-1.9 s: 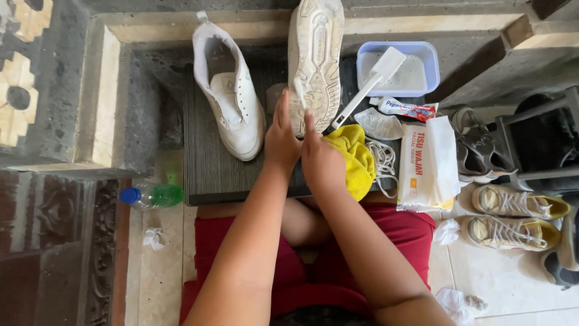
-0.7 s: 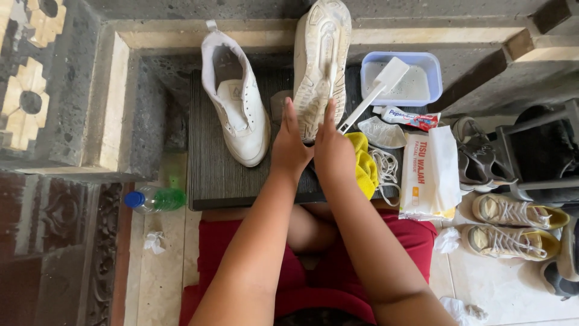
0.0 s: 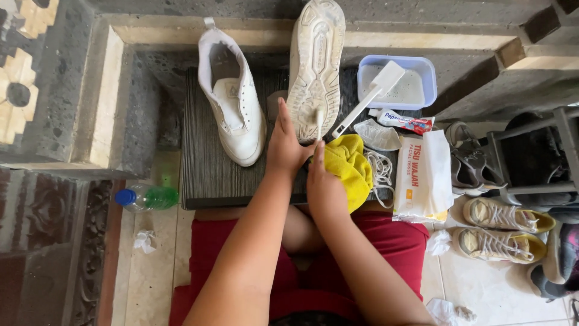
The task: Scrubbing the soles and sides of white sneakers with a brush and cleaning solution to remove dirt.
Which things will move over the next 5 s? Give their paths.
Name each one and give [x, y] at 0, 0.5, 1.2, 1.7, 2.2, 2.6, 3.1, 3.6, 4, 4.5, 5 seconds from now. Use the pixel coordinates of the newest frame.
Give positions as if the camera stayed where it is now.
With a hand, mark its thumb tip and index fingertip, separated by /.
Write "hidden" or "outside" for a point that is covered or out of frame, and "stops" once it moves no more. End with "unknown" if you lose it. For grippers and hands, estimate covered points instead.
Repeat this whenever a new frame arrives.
white sneaker with dirty sole: [317, 69] [314, 71] [322, 71] [374, 81] [367, 78] [366, 76] [373, 77] [379, 75] [363, 67] [357, 68] [357, 65]
green and white toothbrush: [319, 129] [306, 122] [344, 118] [391, 139] [394, 142] [394, 144] [387, 144] hidden hidden hidden hidden
left hand: [318, 141]/[277, 97] [317, 137]/[277, 97] [319, 135]/[282, 103] [367, 140]/[353, 108] [361, 135]/[323, 104] [360, 135]/[330, 108] [377, 139]/[344, 117] [385, 128]/[380, 95] [364, 123]/[349, 77] [356, 119]/[335, 84] [349, 118]/[351, 87]
right hand: [316, 173]/[320, 150] [315, 166]/[312, 142] [334, 160]/[346, 132] [378, 173]/[393, 150] [387, 173]/[395, 152] [389, 174]/[397, 152] [383, 169]/[390, 151] [386, 156]/[392, 140] [370, 145]/[387, 122] [377, 133]/[386, 113] [379, 135]/[387, 115]

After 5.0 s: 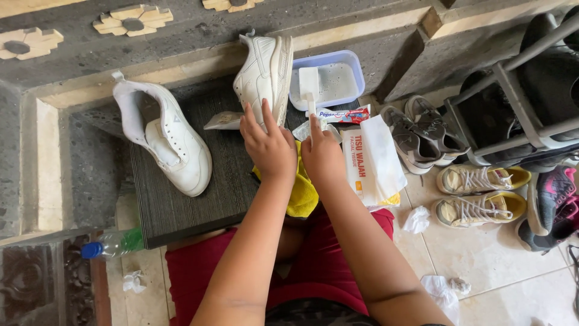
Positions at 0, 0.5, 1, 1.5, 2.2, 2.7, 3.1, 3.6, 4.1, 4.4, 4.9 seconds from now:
white sneaker with dirty sole: [266, 80] [266, 85] [263, 88] [247, 93] [243, 98] [245, 94] [247, 91] [244, 81] [241, 77] [243, 81] [245, 83]
white scrub brush: [310, 98] [315, 93] [319, 95] [295, 83] [249, 75] [266, 53] [266, 93] [253, 117] [258, 144] [257, 91] [264, 92]
left hand: [278, 129]/[264, 102] [276, 133]/[254, 111] [270, 137]/[240, 124] [237, 138]/[215, 124] [268, 150]/[219, 124] [274, 149]/[219, 129] [269, 144]/[215, 125] [268, 141]/[212, 129] [266, 140]/[212, 129] [265, 139]/[213, 126] [257, 145]/[213, 120]
right hand: [309, 138]/[314, 117] [312, 139]/[320, 119] [322, 140]/[330, 123] [300, 147]/[308, 119] [262, 146]/[253, 102] [274, 114]/[269, 79] [275, 156]/[269, 124] [264, 172]/[259, 144] [274, 192]/[261, 170] [263, 150]/[257, 126] [275, 151]/[266, 124]

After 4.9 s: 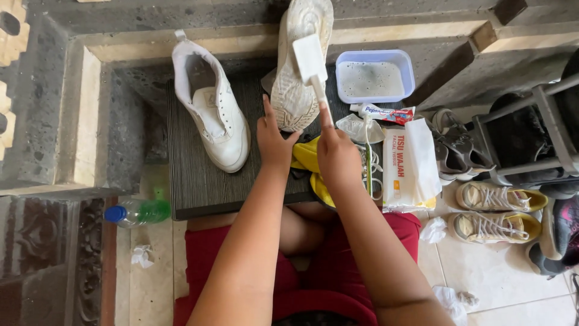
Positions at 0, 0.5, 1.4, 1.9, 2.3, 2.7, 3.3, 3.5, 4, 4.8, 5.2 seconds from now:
white sneaker with dirty sole: [301, 65] [304, 66] [302, 63] [301, 63] [302, 59] [306, 54] [304, 60] stops
white scrub brush: [315, 78] [323, 93] [310, 66] [320, 34] [322, 30] [310, 105] [312, 84] [306, 83] [309, 86] [309, 85] [332, 18]
left hand: [299, 131]/[262, 97] [298, 131]/[264, 96] [305, 127]/[261, 98] [305, 127]/[260, 97] [306, 128]/[264, 97] [310, 125]/[272, 91] stops
right hand: [324, 136]/[323, 107] [334, 149]/[334, 121] [315, 126]/[318, 94] [324, 98]/[331, 62] [321, 96]/[327, 57] [316, 166]/[314, 143] [309, 145]/[325, 112] [303, 143]/[321, 114] [310, 141]/[318, 111] [309, 141]/[331, 113] [330, 89]/[342, 54]

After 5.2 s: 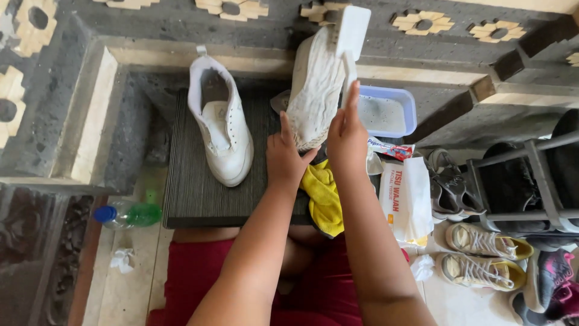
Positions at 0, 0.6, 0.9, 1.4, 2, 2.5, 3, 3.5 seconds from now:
white sneaker with dirty sole: [315, 87] [315, 90] [316, 86] [316, 84] [314, 95] [313, 93] [310, 97] [313, 99]
white scrub brush: [349, 54] [336, 51] [332, 96] [314, 122] [310, 149] [309, 162] [297, 162] [296, 151]
left hand: [317, 149]/[281, 114] [318, 148]/[281, 115] [318, 150]/[281, 116] [315, 151]/[281, 115] [304, 155]/[277, 133] [299, 151]/[278, 138] [301, 153]/[276, 145] [306, 149]/[281, 143]
right hand: [339, 119]/[355, 88] [335, 108]/[347, 75] [329, 156]/[341, 126] [318, 182]/[326, 149] [318, 204]/[322, 174] [326, 209]/[323, 186] [322, 208]/[313, 188] [319, 202]/[315, 179]

